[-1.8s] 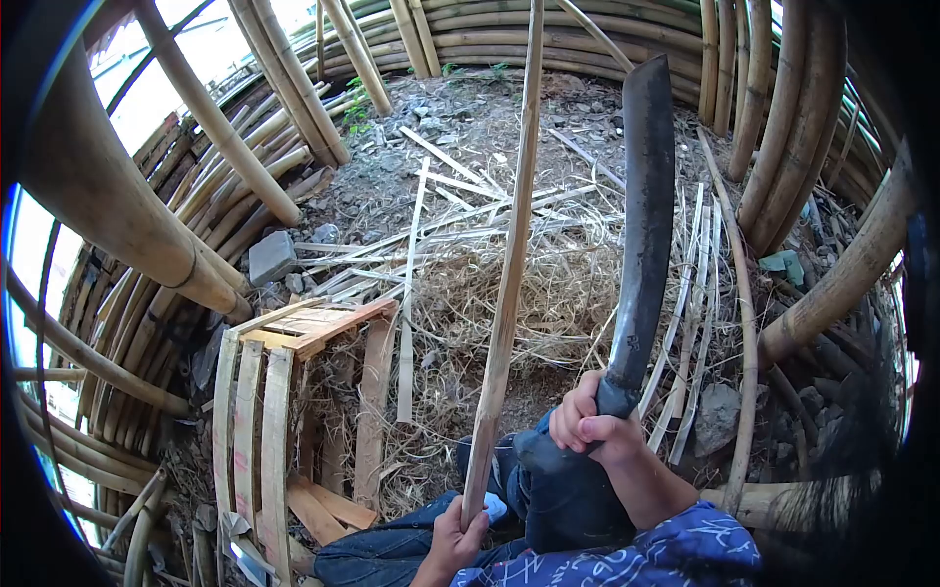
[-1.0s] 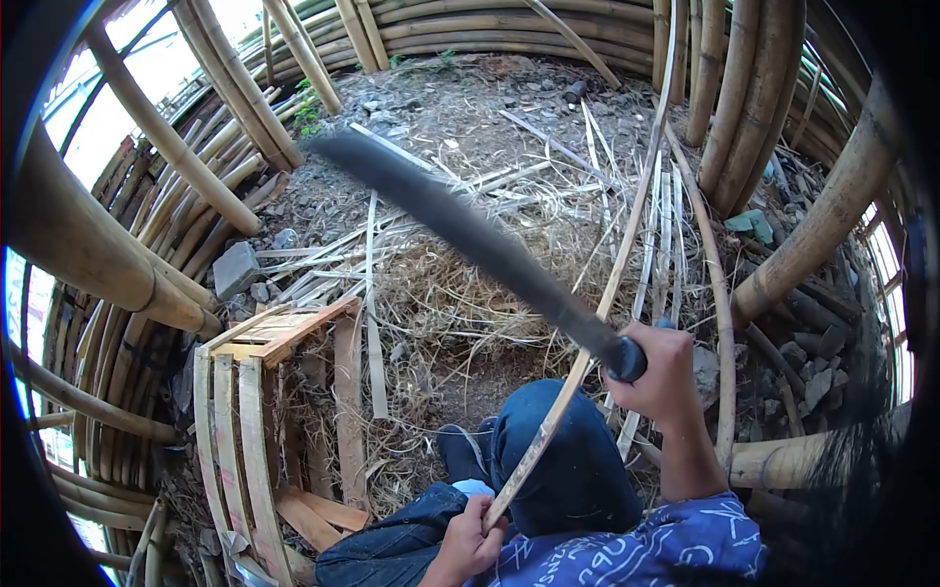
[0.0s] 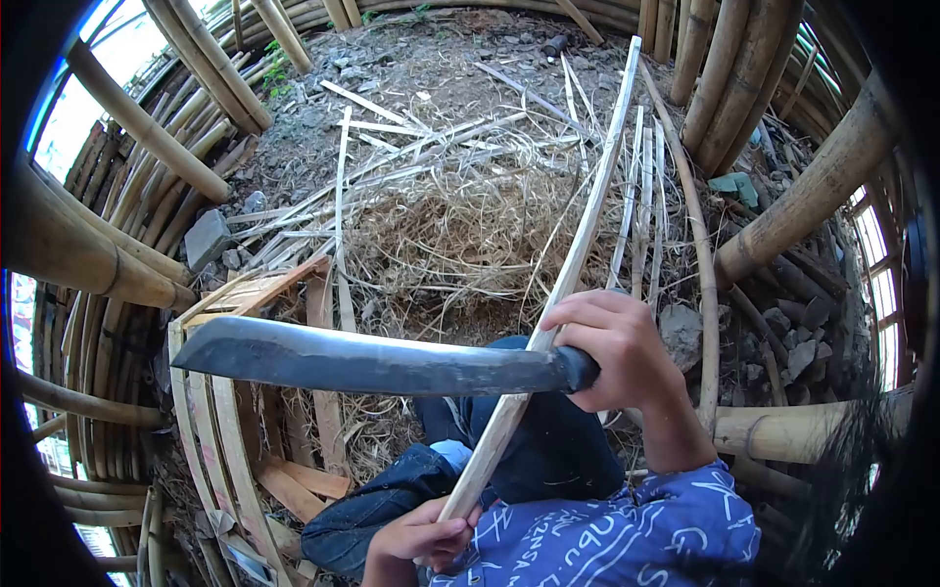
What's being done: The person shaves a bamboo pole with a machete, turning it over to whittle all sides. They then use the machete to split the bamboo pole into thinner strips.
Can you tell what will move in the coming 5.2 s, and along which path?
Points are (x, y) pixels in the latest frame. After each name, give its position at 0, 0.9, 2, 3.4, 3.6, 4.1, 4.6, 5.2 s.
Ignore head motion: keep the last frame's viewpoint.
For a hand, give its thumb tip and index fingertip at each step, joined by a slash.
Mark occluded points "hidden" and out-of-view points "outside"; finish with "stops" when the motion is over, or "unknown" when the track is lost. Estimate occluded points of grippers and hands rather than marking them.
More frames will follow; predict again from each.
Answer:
machete with dark handle: (419, 368) (368, 428) (371, 420) (408, 416) (394, 421) (382, 407) (431, 424) (463, 435)
long pale bamboo strip: (566, 286) (479, 406) (465, 423) (482, 396) (472, 430) (449, 453) (525, 339) (505, 287)
left hand: (463, 515)/(475, 519) outside (312, 522)/(319, 526) (434, 515)/(401, 502) outside outside (406, 529)/(376, 515) (438, 516)/(437, 528)
right hand: (565, 358)/(562, 340) (485, 434)/(481, 413) (499, 422)/(487, 400) (505, 416)/(494, 399) (503, 417)/(487, 396) (485, 415)/(465, 395) (498, 423)/(500, 409) (550, 424)/(536, 395)

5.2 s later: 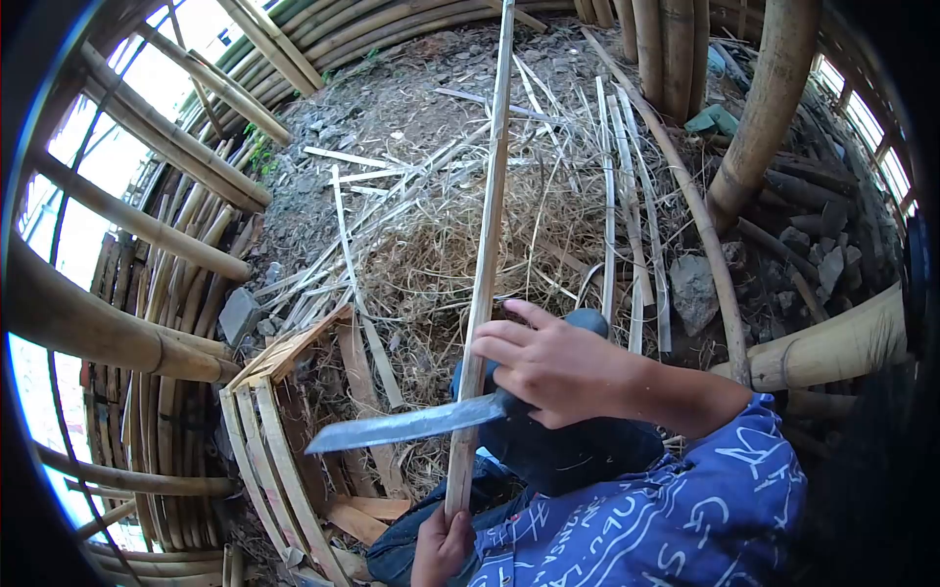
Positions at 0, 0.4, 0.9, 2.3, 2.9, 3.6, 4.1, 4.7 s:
machete with dark handle: (448, 418) (440, 367) (450, 332) (440, 190) (433, 206) (464, 284) (450, 201) (464, 155)
long pale bamboo strip: (483, 286) (480, 291) (478, 287) (470, 295) (468, 284) (476, 293) (474, 305) (484, 301)
left hand: (465, 506)/(468, 519) (479, 501)/(482, 506) (483, 508)/(482, 508) (458, 520)/(453, 517) (462, 519)/(452, 515) (463, 526)/(452, 520) (466, 537)/(453, 526) (455, 550)/(444, 545)
right hand: (529, 397)/(508, 372) (541, 336)/(536, 325) (553, 283)/(547, 265) (539, 186)/(536, 184) (529, 202)/(530, 201) (527, 215)/(532, 222) (538, 188)/(541, 188) (550, 146)/(547, 141)

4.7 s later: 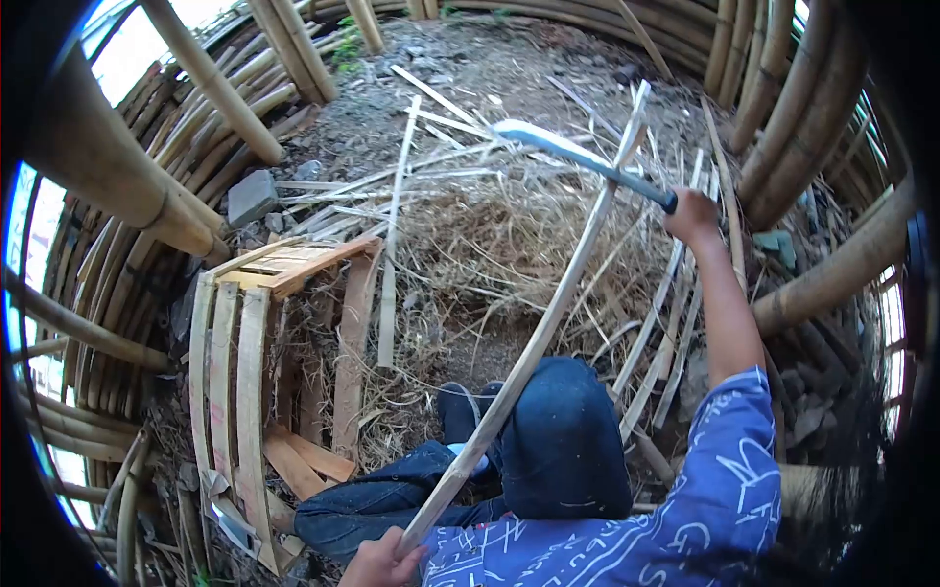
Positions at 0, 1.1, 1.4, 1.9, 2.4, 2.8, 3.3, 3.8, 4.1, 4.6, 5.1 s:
machete with dark handle: (590, 163) (548, 260) (476, 247) (469, 285) (483, 363) (496, 362) (594, 214) (685, 156) (578, 218) (496, 380) (574, 209)
long pale bamboo strip: (552, 316) (552, 311) (557, 293) (591, 286) (594, 298) (616, 292) (611, 301) (624, 309) (613, 303) (604, 297) (598, 309)
left hand: (423, 552)/(410, 543) (409, 556)/(410, 540) (465, 524)/(455, 513) (525, 493)/(526, 485) (527, 493)/(522, 484) (522, 492)/(516, 477) (512, 504)/(506, 494) (479, 518)/(480, 495) (505, 520)/(507, 498) (523, 504)/(507, 488) (519, 527)/(510, 504)
right hand: (672, 204)/(672, 197) (640, 264)/(644, 265) (583, 324)/(586, 311) (590, 343)/(597, 329) (602, 376)/(607, 357) (619, 374)/(630, 363) (682, 280)/(683, 268) (721, 233)/(723, 232) (657, 310)/(659, 308) (611, 380)/(611, 359) (662, 279)/(663, 276)

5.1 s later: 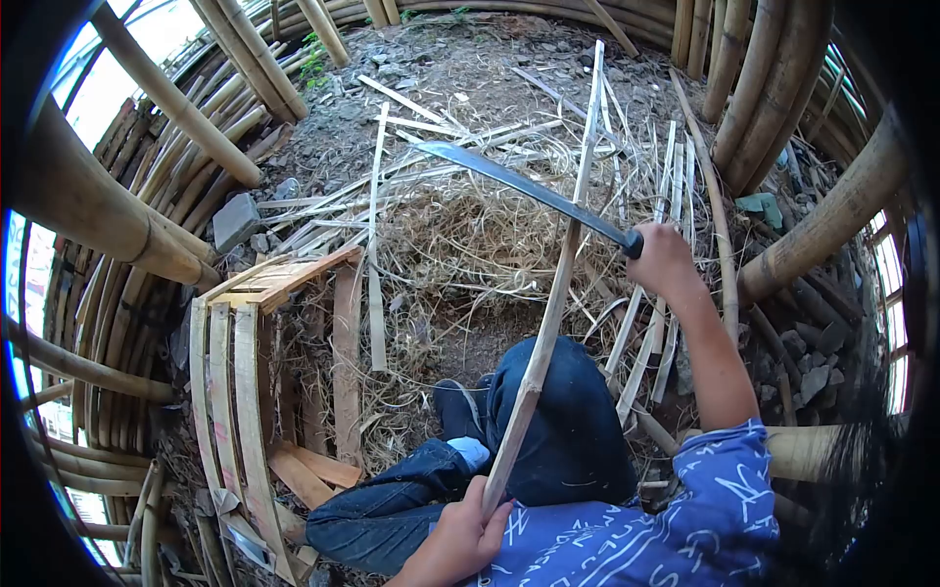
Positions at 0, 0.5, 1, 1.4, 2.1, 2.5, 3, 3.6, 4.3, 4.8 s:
machete with dark handle: (536, 192) (476, 333) (534, 201) (528, 199) (550, 171) (520, 237) (517, 313) (534, 252) (570, 145) (522, 259)
left hand: (504, 511)/(494, 488) (509, 491)/(509, 485) (494, 504)/(489, 483) (493, 506)/(488, 487) (499, 504)/(488, 467) (496, 498)/(486, 487) (502, 504)/(493, 474) (493, 505)/(486, 478) (481, 509)/(474, 484) (443, 520)/(450, 493)
right hand: (634, 251)/(636, 248) (590, 333)/(597, 319) (636, 230)/(635, 222) (626, 241)/(628, 233) (644, 217)/(645, 212) (618, 234)/(621, 231) (617, 269)/(616, 263) (624, 219)/(627, 214) (641, 195)/(643, 191) (621, 259)/(623, 253)

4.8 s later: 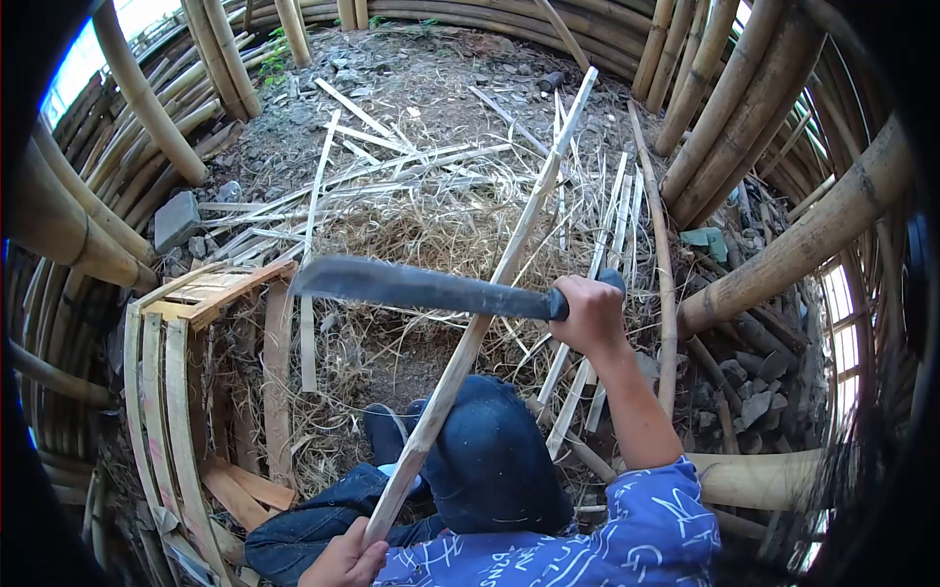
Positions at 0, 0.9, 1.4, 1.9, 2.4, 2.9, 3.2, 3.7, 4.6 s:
machete with dark handle: (455, 293) (521, 182) (420, 343) (496, 177) (396, 330) (527, 157) (563, 141) (453, 298) (568, 162)
long pale bamboo strip: (488, 308) (486, 305) (464, 306) (442, 308) (453, 301) (478, 318) (493, 307) (482, 287) (531, 310)
left hand: (378, 552)/(383, 526) (371, 532)/(376, 521) (366, 524)/(368, 519) (360, 510)/(351, 514) (354, 515)/(345, 513) (345, 533)/(341, 535) (340, 541)/(341, 526) (367, 544)/(361, 537) (386, 558)/(379, 553)
right hand: (558, 299)/(561, 293) (596, 237)/(597, 240) (510, 324)/(518, 321) (565, 215)/(574, 207) (479, 287)/(477, 283) (593, 219)/(599, 220) (588, 227)/(586, 231) (564, 290)/(570, 291) (632, 236)/(633, 238)

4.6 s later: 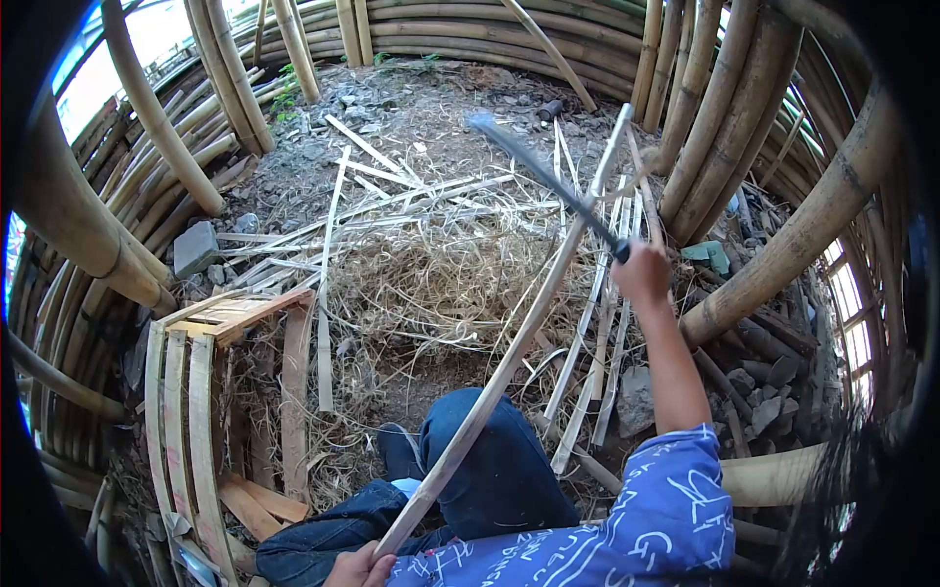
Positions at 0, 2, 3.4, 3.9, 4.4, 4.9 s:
machete with dark handle: (558, 189) (687, 196) (466, 276) (482, 280) (471, 228) (274, 325)
long pale bamboo strip: (529, 326) (481, 345) (369, 270) (380, 288) (348, 269) (376, 268)
left hand: (394, 557)/(388, 553) outside/(353, 584) (388, 490)/(375, 498) (373, 473)/(356, 474) (371, 473)/(360, 460) (364, 488)/(346, 489)
right hand: (621, 254)/(622, 256) (709, 258)/(713, 258) (456, 350)/(458, 339) (471, 336)/(475, 328) (446, 360)/(449, 352) (407, 413)/(406, 394)

